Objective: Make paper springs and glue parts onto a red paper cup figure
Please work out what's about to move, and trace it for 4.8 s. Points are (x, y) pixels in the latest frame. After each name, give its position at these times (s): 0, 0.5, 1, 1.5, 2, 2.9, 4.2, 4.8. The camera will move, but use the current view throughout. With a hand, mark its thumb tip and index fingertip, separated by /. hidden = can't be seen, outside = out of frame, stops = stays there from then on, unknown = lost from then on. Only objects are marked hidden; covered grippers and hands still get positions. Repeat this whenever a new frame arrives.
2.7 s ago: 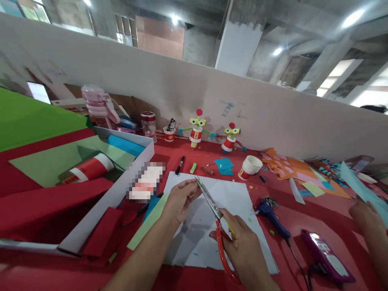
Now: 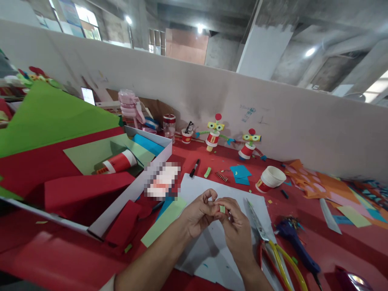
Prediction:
red and green paper spring: (221, 209) (224, 202) (223, 209) (225, 207) (221, 202) (215, 191) (209, 180) (209, 180)
left hand: (224, 209)/(214, 199) (222, 200)/(218, 195) (225, 212)/(216, 200) (222, 204)/(219, 198) (223, 202)/(219, 198) (209, 189)/(215, 185) (209, 194)/(205, 186) (204, 183)/(203, 187)
right hand: (218, 210)/(213, 205) (222, 204)/(218, 201) (219, 209)/(215, 205) (221, 208)/(218, 204) (218, 206)/(216, 198) (219, 203)/(228, 186) (218, 213)/(211, 211) (215, 187)/(214, 176)

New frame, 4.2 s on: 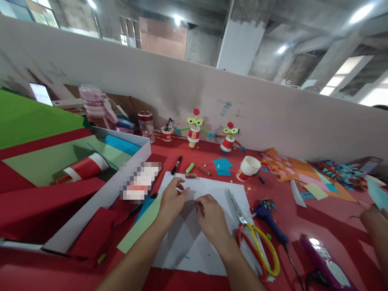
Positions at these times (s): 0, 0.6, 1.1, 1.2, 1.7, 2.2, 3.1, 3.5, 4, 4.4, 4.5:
red and green paper spring: (191, 175) (191, 175) (192, 190) (190, 189) (194, 193) (196, 190) (197, 187) (189, 184) stops
red and green paper spring: (204, 171) (204, 171) (204, 171) (204, 171) (204, 171) (204, 171) (204, 171) (204, 171) (202, 175) (195, 185) (196, 183)
left hand: (190, 189)/(186, 182) (183, 179)/(183, 182) (188, 181)/(188, 180) (188, 180)/(189, 179) (196, 185)/(196, 179) (199, 194)/(195, 185) (182, 180)/(174, 173) (180, 183)/(174, 176) (185, 185)/(179, 180) (185, 188)/(181, 178) (186, 190)/(182, 178)
right hand: (200, 206)/(192, 205) (197, 181)/(195, 170) (191, 195)/(190, 187) (190, 199)/(190, 187) (192, 199)/(190, 184) (195, 198)/(193, 183) (196, 192)/(194, 181) (204, 180)/(202, 174) (204, 180)/(203, 173) (194, 197)/(197, 175) (193, 199)/(193, 172)

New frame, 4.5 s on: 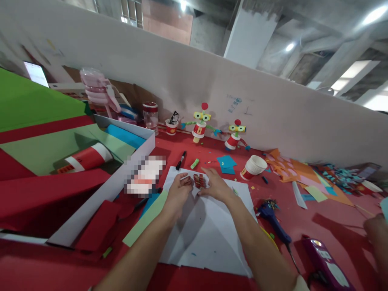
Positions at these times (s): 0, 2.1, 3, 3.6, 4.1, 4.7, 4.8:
red and green paper spring: (196, 181) (201, 168) stops
red and green paper spring: (202, 181) (206, 168) stops
light green paper strip: (145, 220) (145, 220) (165, 213) (209, 206) (201, 203) (206, 195) (204, 195)
left hand: (193, 187)/(188, 175) (161, 245)/(161, 230) (135, 230)/(149, 215) (197, 193)/(204, 186) (196, 198)/(193, 198) (195, 195)/(194, 194) (195, 194)/(194, 192)
right hand: (198, 196)/(198, 169) (189, 203)/(191, 212) (191, 198)/(184, 205) (207, 191)/(208, 184) (207, 201)/(206, 192) (217, 190)/(218, 184) (214, 192)/(214, 186)

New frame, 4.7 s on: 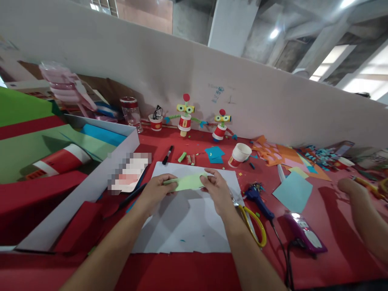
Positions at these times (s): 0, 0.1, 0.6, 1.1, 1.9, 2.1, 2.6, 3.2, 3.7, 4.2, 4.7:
left hand: (180, 184)/(179, 184) (180, 184)/(180, 183) (174, 177)/(172, 174) (177, 178)/(176, 175) (183, 184)/(183, 179) (181, 181)/(180, 180) (179, 176)/(176, 178) (173, 170)/(175, 174) (178, 177)/(179, 173) (178, 176)/(175, 176) (181, 180)/(174, 181)
right hand: (202, 178)/(203, 172) (199, 180)/(200, 174) (201, 179)/(202, 173) (203, 184)/(200, 169) (193, 183)/(192, 179) (194, 182)/(193, 180) (195, 180)/(194, 181) (196, 181)/(196, 179) (197, 180)/(197, 179) (194, 181)/(195, 181) (193, 182)/(194, 182)

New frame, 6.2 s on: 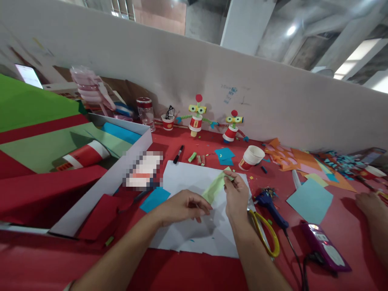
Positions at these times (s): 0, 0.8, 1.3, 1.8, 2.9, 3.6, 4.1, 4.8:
light green paper strip: (215, 188) (157, 201) stops
blue paper rectangle: (225, 154) (225, 154) (225, 154) (224, 153) (198, 174) (203, 177) (212, 173) (208, 177)
left hand: (206, 213)/(213, 211) (152, 213)/(158, 205) (184, 193)/(192, 194) (193, 189)/(198, 191) (197, 171)/(192, 165) (197, 174)/(195, 165) (205, 186)/(204, 172) (199, 173)/(194, 167)
right hand: (224, 176)/(223, 173) (191, 196)/(187, 193) (196, 198)/(186, 195) (220, 159)/(222, 156) (212, 174)/(214, 172) (217, 187)/(211, 172) (213, 181)/(211, 177) (214, 179)/(217, 181)

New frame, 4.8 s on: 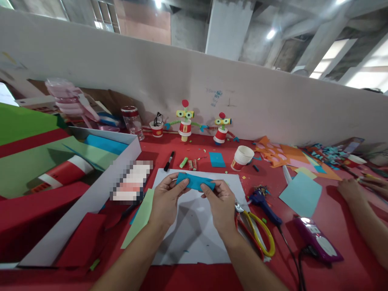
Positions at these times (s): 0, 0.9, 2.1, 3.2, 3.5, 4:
red and yellow scissors: (239, 208) (239, 208) (239, 208) (215, 220) (205, 226) (203, 228)
blue paper rectangle: (196, 183) (196, 184) (182, 183) (167, 176) stops
left hand: (188, 179)/(183, 174) (192, 184)/(185, 175) (188, 181)/(187, 183) (176, 176)/(169, 178) stops
right hand: (203, 184)/(207, 185) (197, 187)/(203, 183) (191, 191)/(189, 194) (287, 219)/(275, 201) (342, 178)/(351, 190) (324, 191)/(328, 199)

